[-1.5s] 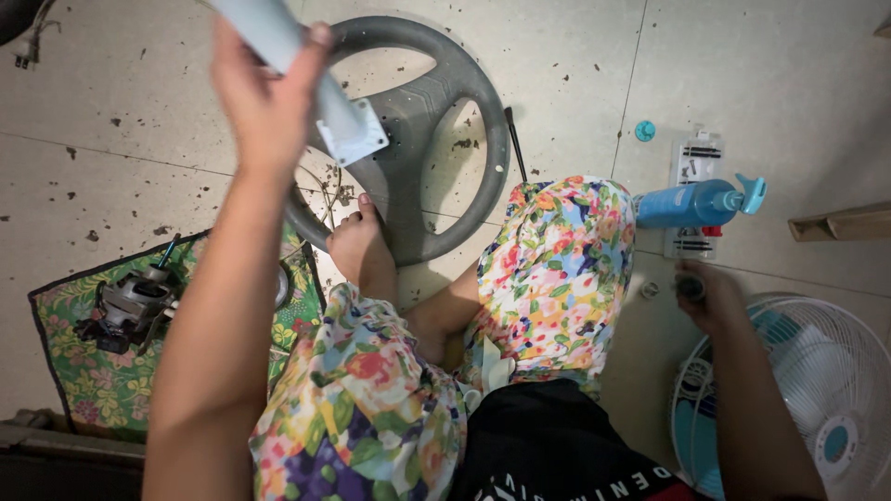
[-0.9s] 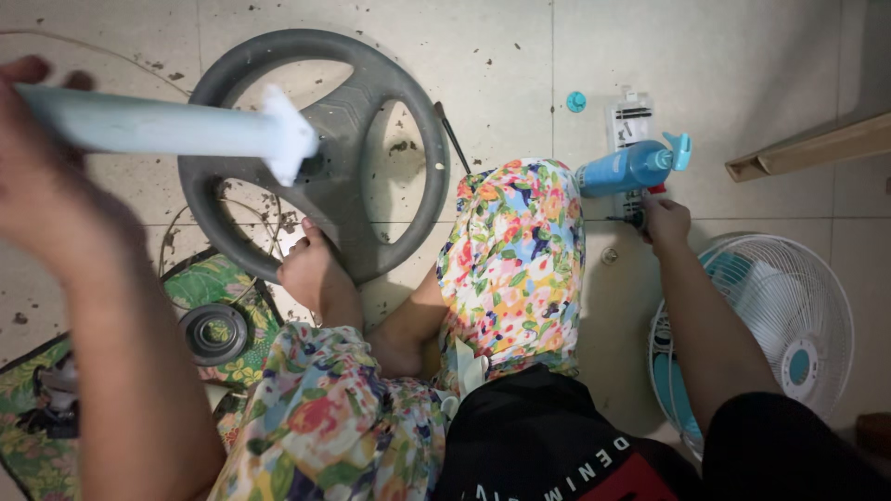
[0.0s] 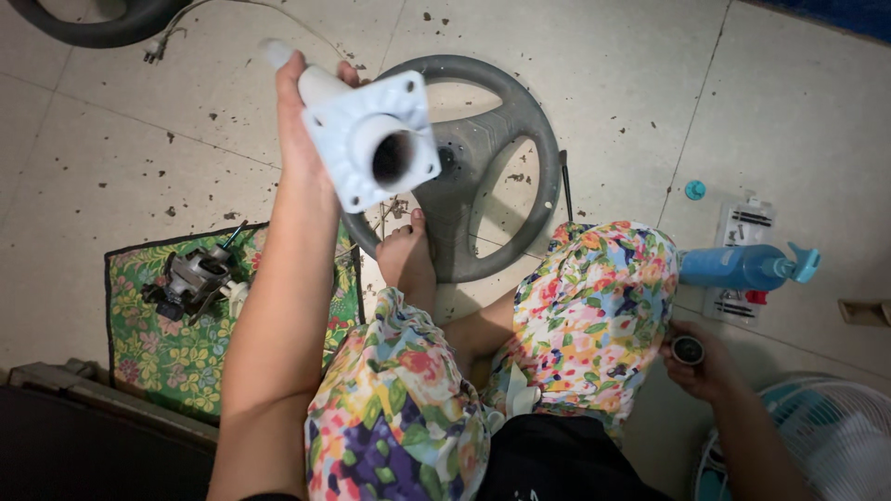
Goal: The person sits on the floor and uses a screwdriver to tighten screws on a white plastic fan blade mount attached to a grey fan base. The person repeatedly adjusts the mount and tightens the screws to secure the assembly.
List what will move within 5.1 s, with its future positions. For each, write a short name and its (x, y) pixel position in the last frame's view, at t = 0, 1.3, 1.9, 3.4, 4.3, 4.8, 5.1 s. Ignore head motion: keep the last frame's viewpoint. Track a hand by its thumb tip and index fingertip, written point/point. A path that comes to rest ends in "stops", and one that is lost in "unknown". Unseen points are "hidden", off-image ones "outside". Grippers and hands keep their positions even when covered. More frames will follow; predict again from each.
white fan pole with square flange: (338, 106) (356, 110) (362, 104) (363, 120) (355, 113) (304, 87) (293, 86)
thin black brush: (567, 185) (567, 185) (567, 185) (563, 188) (593, 242) (595, 225) (581, 192)
small black round collar: (686, 351) (683, 350) (666, 348) hidden hidden hidden hidden
left hand: (291, 53)/(343, 76) (311, 59)/(368, 76) (314, 53)/(372, 65) (316, 74)/(359, 85) (335, 79)/(371, 91) (319, 66)/(331, 66) (305, 65)/(320, 69)
right hand: (683, 322)/(673, 339) (681, 325)/(670, 339) (674, 326)/(666, 331) (564, 190)/(575, 182) (583, 234)/(571, 216) (600, 224)/(609, 222) (594, 193)/(591, 183)

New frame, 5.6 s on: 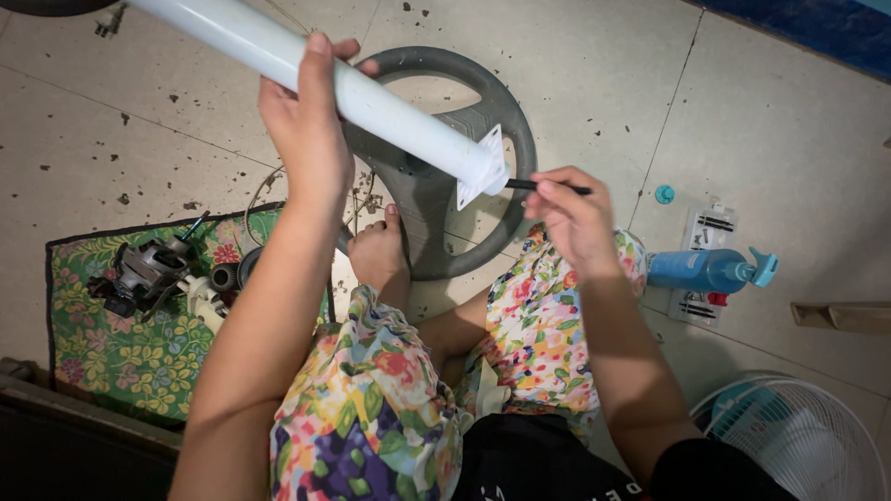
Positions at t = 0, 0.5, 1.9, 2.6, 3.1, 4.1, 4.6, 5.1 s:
white fan pole with square flange: (297, 65) (286, 73) (39, 118) (66, 108) (89, 104) (124, 116) (164, 137) (126, 174)
thin black brush: (543, 186) (535, 176) (433, 116) (466, 163) (478, 155) (386, 110) (405, 132) (472, 145)
left hand: (313, 45)/(319, 42) (305, 50)/(293, 44) (112, 104)/(44, 95) (141, 93)/(96, 82) (159, 94)/(115, 84) (279, 152)/(239, 104) (227, 116)/(219, 117) (158, 156)/(108, 190)
right hand: (551, 188)/(544, 181) (546, 169)/(541, 168) (447, 124)/(440, 127) (494, 164)/(485, 170) (509, 154)/(496, 159) (427, 136)/(416, 119) (445, 152)/(436, 141) (513, 164)/(504, 153)

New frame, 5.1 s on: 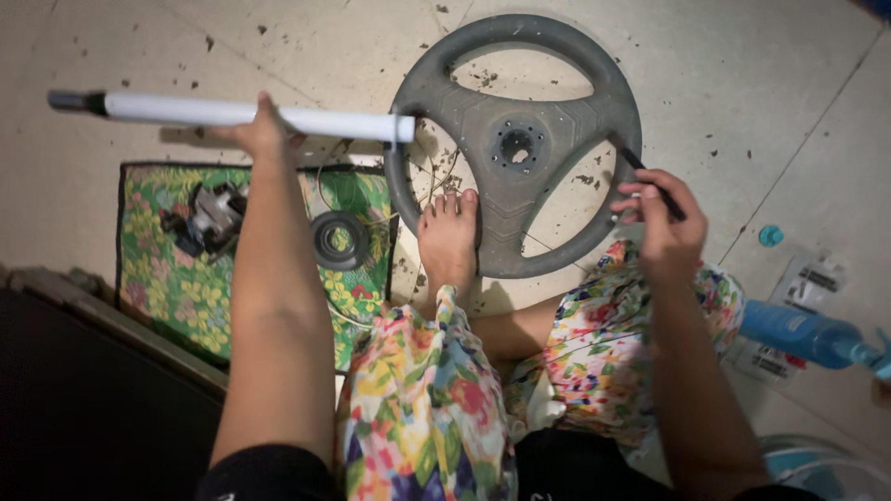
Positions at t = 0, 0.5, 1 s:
white fan pole with square flange: (234, 114) (247, 145) (277, 128)
thin black brush: (646, 177) (735, 220) (693, 197)
left hand: (265, 100)/(211, 125) (275, 135)/(235, 126) (357, 192)/(349, 161)
right hand: (652, 189)/(642, 173) (734, 234)/(727, 219) (683, 219)/(680, 202)

